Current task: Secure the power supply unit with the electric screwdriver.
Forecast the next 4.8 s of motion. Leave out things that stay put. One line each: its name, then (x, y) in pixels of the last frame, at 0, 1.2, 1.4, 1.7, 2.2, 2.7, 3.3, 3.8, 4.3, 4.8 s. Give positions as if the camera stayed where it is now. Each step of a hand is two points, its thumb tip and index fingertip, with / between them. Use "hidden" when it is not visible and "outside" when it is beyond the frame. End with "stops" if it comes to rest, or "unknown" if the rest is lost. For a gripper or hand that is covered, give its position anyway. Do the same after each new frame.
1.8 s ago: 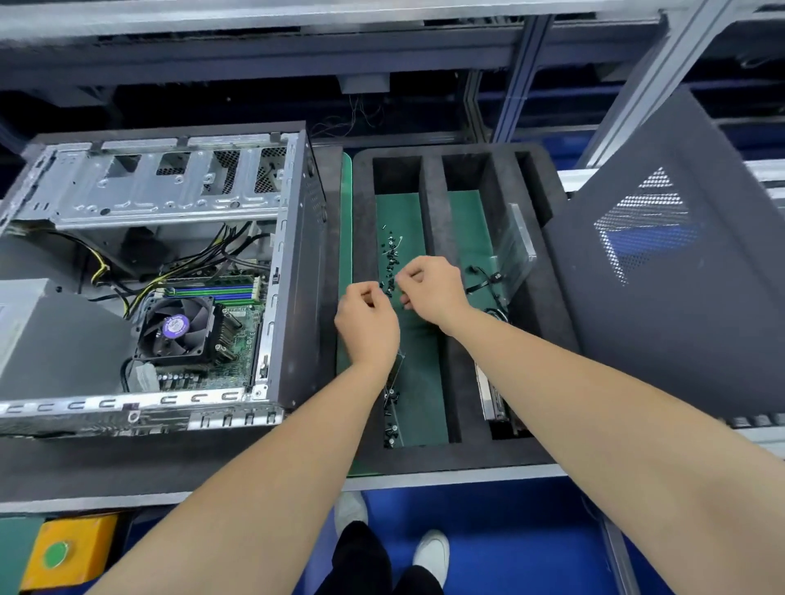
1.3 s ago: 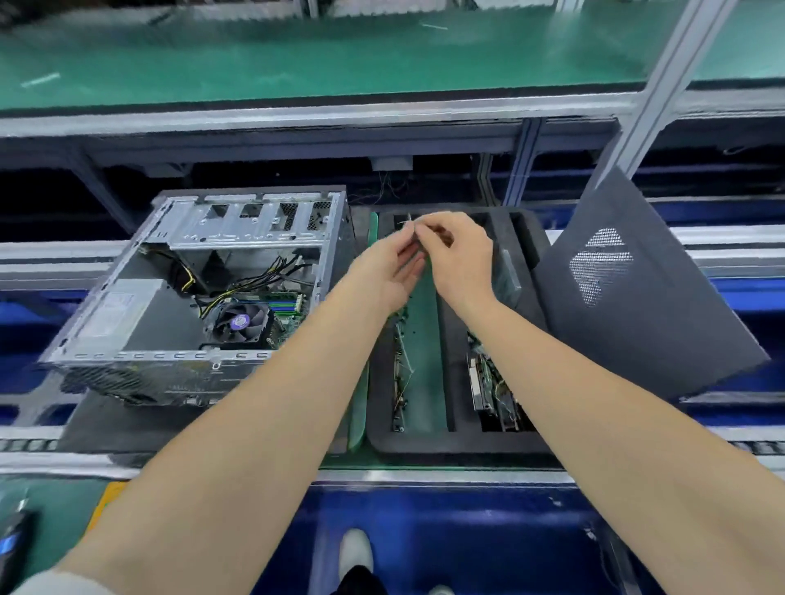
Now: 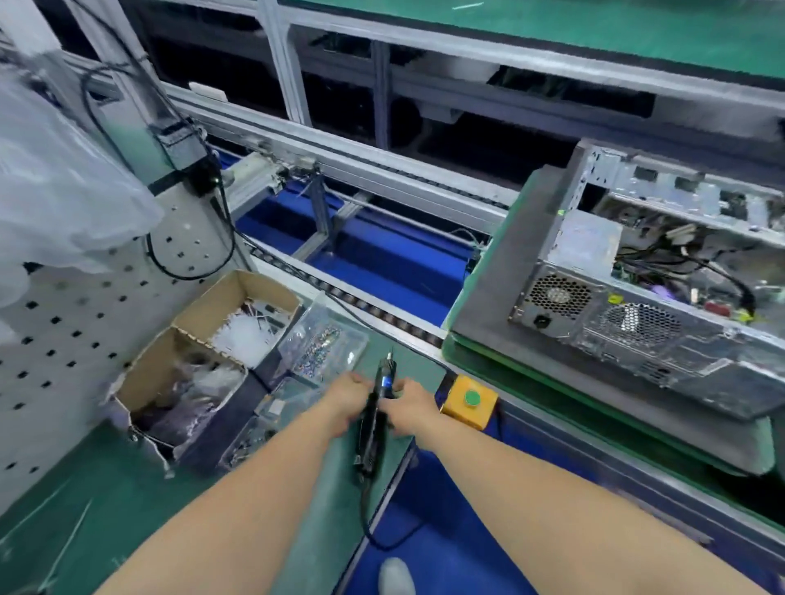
black corded electric screwdriver: (374, 420) (545, 415) (588, 437) (624, 465) (659, 484) (648, 460) (633, 443) (622, 441) (646, 454) (659, 491)
small metal screw: hidden (503, 314) (530, 331) (554, 346) (576, 358) hidden hidden hidden hidden (597, 342)
left hand: (370, 391)/(370, 390) (503, 323)/(509, 328) (519, 335)/(533, 336) (548, 342)/(551, 346) (561, 363)/(576, 356) (562, 392)/(569, 397) (562, 391)/(568, 399) (555, 401)/(558, 411) (554, 366)/(548, 371) (600, 340)/(610, 349)
right hand: (381, 403)/(389, 398) (533, 385)/(524, 381) (572, 402)/(561, 396) (605, 430)/(591, 418) (635, 446)/(618, 433) (630, 427)/(613, 413) (583, 413)/(608, 388) (583, 415)/(612, 385) (605, 429)/(632, 398) (621, 437)/(615, 415)

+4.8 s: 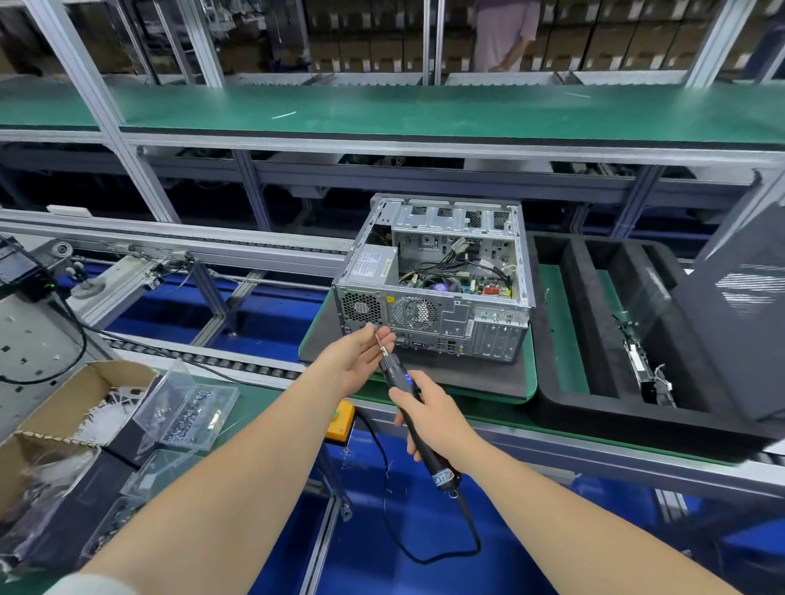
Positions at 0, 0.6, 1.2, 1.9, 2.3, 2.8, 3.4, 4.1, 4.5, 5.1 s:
black corded electric screwdriver: (417, 420) (424, 421) (392, 397) (370, 377) (370, 376) (366, 375) (361, 372) (360, 370) (367, 380) (424, 404)
small metal screw: (375, 331) (383, 336) (380, 315) (378, 300) (380, 299) (379, 298) (375, 295) (375, 294) hidden hidden
left hand: (376, 329)/(387, 334) (381, 333)/(390, 335) (384, 314)/(391, 316) (379, 307)/(386, 305) (380, 306)/(385, 303) (379, 304)/(385, 304) (378, 307)/(387, 307) (375, 307)/(386, 306) (382, 309)/(380, 316) (451, 329)/(468, 344)
right hand: (392, 391)/(393, 378) (398, 390)/(399, 378) (369, 359)/(372, 359) (340, 366)/(356, 336) (342, 365)/(358, 335) (325, 374)/(355, 334) (323, 370)/(351, 334) (324, 367)/(350, 333) (340, 367)/(355, 346) (408, 375)/(417, 371)

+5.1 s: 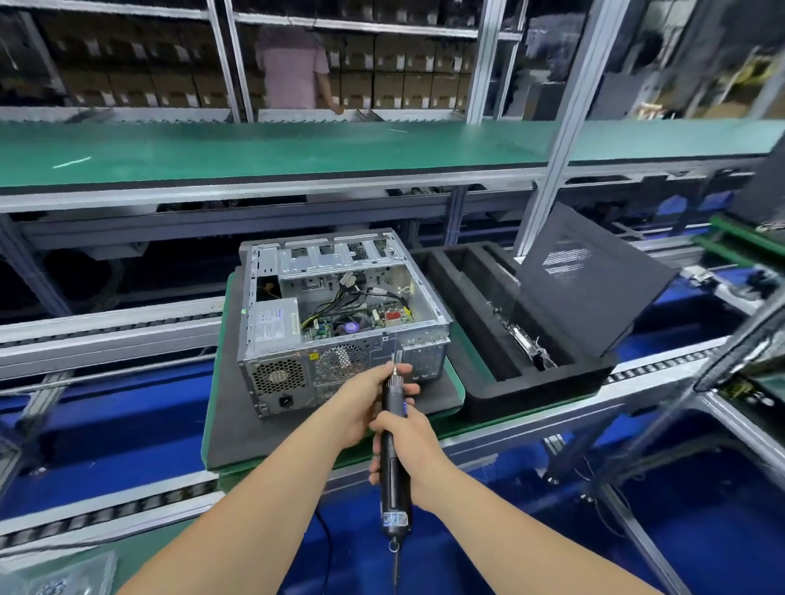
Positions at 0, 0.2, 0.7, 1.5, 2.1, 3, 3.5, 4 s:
black corded electric screwdriver: (394, 454) (426, 439) (502, 398) (498, 367) (476, 353) (471, 343) (479, 323) (514, 291)
left hand: (392, 366)/(411, 375) (427, 353)/(443, 376) (496, 341)/(505, 362) (476, 331)/(478, 321) (427, 290)/(430, 291) (431, 289)/(432, 290) (446, 269)/(446, 272) (476, 243)/(477, 236)
right hand: (370, 430)/(373, 421) (406, 414)/(404, 407) (486, 373)/(480, 375) (489, 345)/(483, 346) (465, 342)/(466, 341) (459, 331)/(459, 330) (468, 308)/(467, 307) (501, 277)/(495, 269)

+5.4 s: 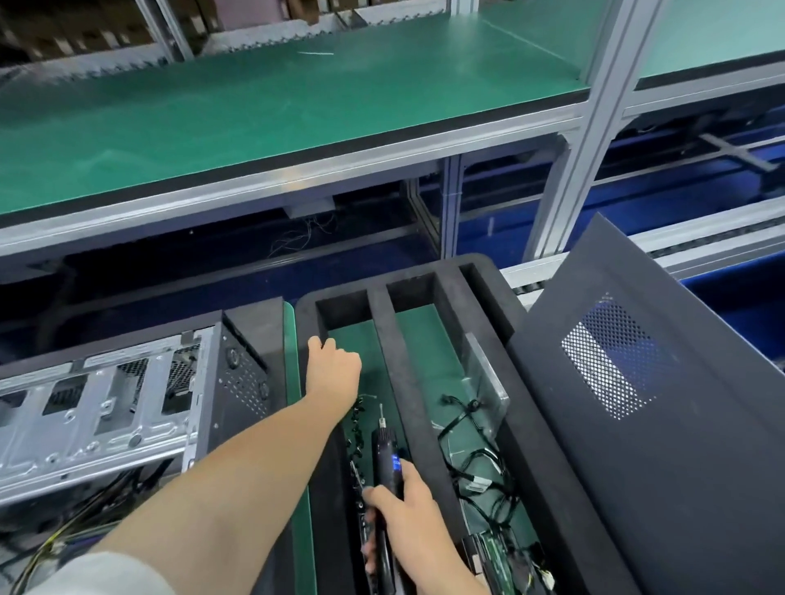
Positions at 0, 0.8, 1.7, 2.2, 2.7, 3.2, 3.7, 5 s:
black corded electric screwdriver: (388, 509) (389, 515) (433, 537) outside outside outside outside outside
small metal screw: hidden hidden (374, 448) (338, 482) (286, 533) outside outside outside
left hand: (331, 388)/(343, 385) (343, 386)/(345, 385) (369, 437)/(373, 450) outside outside outside outside outside
right hand: (370, 494)/(378, 463) (366, 500)/(371, 479) (399, 491)/(418, 469) outside/(456, 494) outside/(469, 557) outside outside outside

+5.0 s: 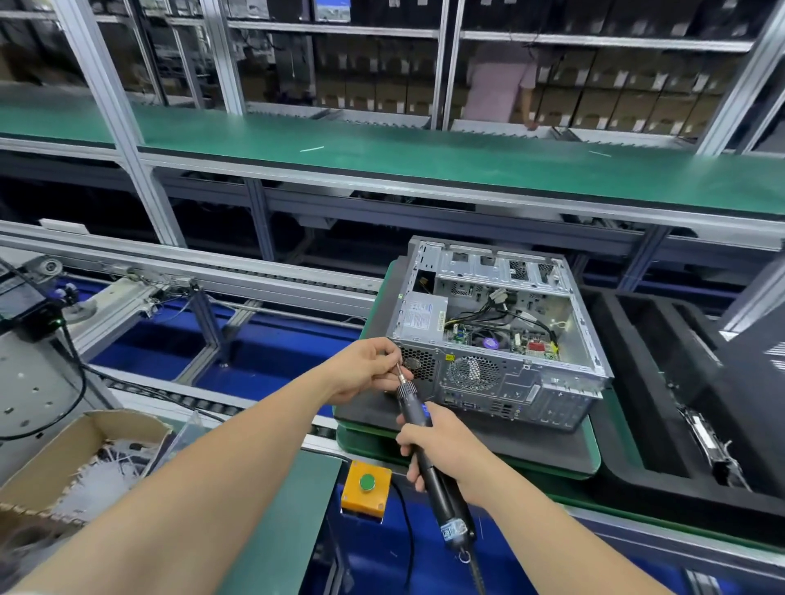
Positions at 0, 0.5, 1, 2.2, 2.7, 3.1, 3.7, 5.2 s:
black corded electric screwdriver: (432, 464) (418, 457) (387, 442) (388, 438) (388, 436) (387, 435) (390, 437) (687, 431)
small metal screw: (397, 363) (401, 354) (399, 348) (399, 347) (399, 346) (399, 344) (399, 343) hidden
left hand: (398, 357)/(401, 363) (405, 357)/(414, 360) (405, 359)/(415, 357) (396, 359)/(408, 356) (397, 361)/(411, 364) (399, 360)/(414, 362) (402, 358)/(416, 365) (625, 413)/(625, 404)
right hand: (396, 438)/(399, 423) (386, 430)/(392, 420) (361, 452)/(373, 408) (358, 454)/(371, 394) (361, 450)/(372, 397) (360, 448)/(371, 394) (363, 429)/(377, 399) (675, 412)/(674, 408)

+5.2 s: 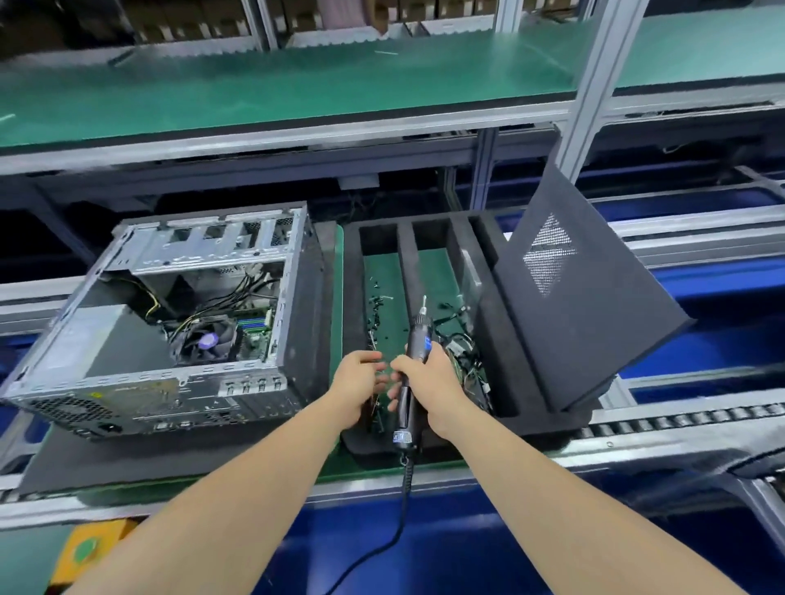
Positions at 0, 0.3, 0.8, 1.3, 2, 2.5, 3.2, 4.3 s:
black corded electric screwdriver: (411, 380) (409, 348) (410, 311) (419, 303) (410, 278) (379, 286) (182, 500) outside
small metal screw: hidden hidden hidden hidden (399, 241) (366, 198) (121, 368) (77, 467)
left hand: (370, 372)/(379, 358) (358, 343)/(366, 324) (373, 301)/(376, 291) (376, 291)/(371, 278) (399, 239)/(396, 238) (366, 194)/(372, 206) (120, 371)/(131, 378) (84, 462)/(90, 469)
right hand: (394, 365)/(405, 356) (395, 337)/(405, 325) (396, 297)/(407, 294) (408, 290)/(413, 286) (395, 262)/(398, 262) (355, 274)/(358, 264) (114, 503)/(147, 463) (24, 592)/(48, 561)

